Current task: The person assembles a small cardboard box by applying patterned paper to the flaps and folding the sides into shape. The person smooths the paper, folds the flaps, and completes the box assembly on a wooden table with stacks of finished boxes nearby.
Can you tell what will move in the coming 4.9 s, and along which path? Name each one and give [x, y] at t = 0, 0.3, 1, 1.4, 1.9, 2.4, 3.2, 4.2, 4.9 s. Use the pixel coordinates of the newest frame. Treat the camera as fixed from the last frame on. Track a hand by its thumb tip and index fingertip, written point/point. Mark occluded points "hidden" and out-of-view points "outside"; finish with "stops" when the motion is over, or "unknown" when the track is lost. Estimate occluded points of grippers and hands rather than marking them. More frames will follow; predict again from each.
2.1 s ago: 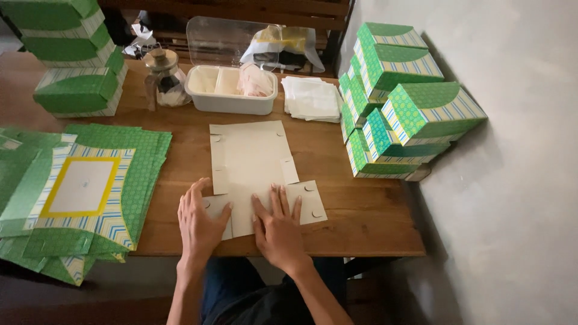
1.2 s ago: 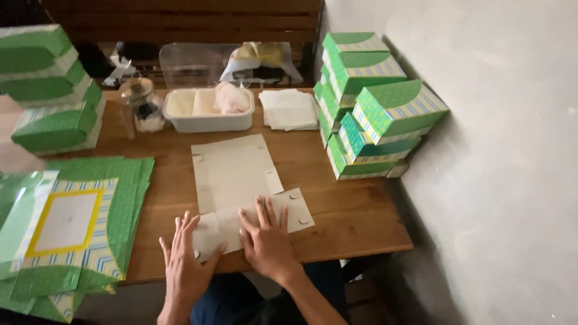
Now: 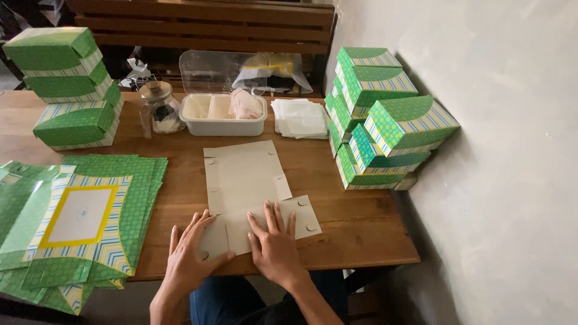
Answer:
green patterned cardboard box blank: [250, 201] [250, 201] [251, 200] [251, 201] [248, 203] [248, 208] [249, 221] [242, 221] [269, 237]
left hand: [233, 254]/[215, 219] [235, 255]/[216, 219] [225, 229]/[211, 214] [230, 247]/[214, 218] [245, 262]/[217, 217] [245, 269]/[226, 223] [224, 297]/[239, 293] [270, 283]/[289, 268] [268, 258]/[263, 224]
right hand: [250, 235]/[249, 215] [249, 235]/[249, 215] [250, 235]/[248, 216] [250, 235]/[248, 215] [259, 231]/[257, 208] [268, 249]/[285, 210] [332, 234]/[320, 231] [345, 228]/[339, 217] [348, 233]/[343, 221]

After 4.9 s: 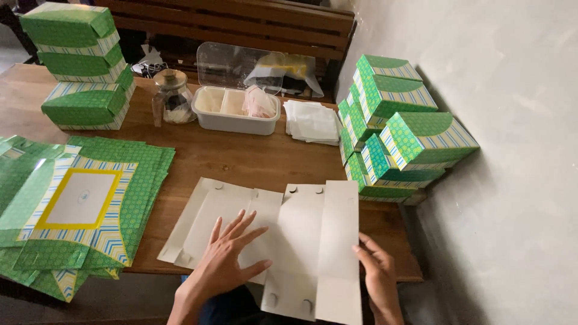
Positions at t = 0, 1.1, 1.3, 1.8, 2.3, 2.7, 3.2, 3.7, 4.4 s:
green patterned cardboard box blank: [274, 242] [255, 237] stops
left hand: [272, 264]/[270, 229] [260, 227]/[278, 215] [272, 237]/[278, 222] [226, 255]/[226, 218] [270, 255]/[264, 221] [275, 255]/[274, 225] [291, 251]/[274, 225] stops
right hand: [356, 246]/[350, 233] [277, 227]/[266, 206] [256, 237]/[254, 209] [254, 246]/[255, 219] [274, 243]/[276, 217] [283, 249]/[286, 222] [297, 282]/[299, 252] [294, 242]/[294, 218] [296, 197]/[304, 179]

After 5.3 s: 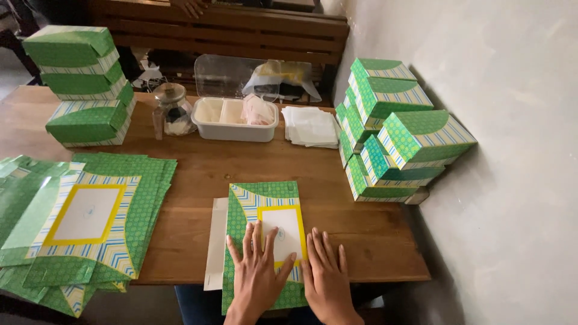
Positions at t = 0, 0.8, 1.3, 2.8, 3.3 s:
left hand: [294, 255]/[276, 231] [292, 255]/[274, 231] [294, 260]/[278, 234] [290, 261]/[280, 236] [233, 285]/[218, 259]
right hand: [303, 261]/[309, 234] [295, 210]/[305, 189] [300, 245]/[307, 218] [302, 265]/[303, 240] [291, 259]/[288, 234]

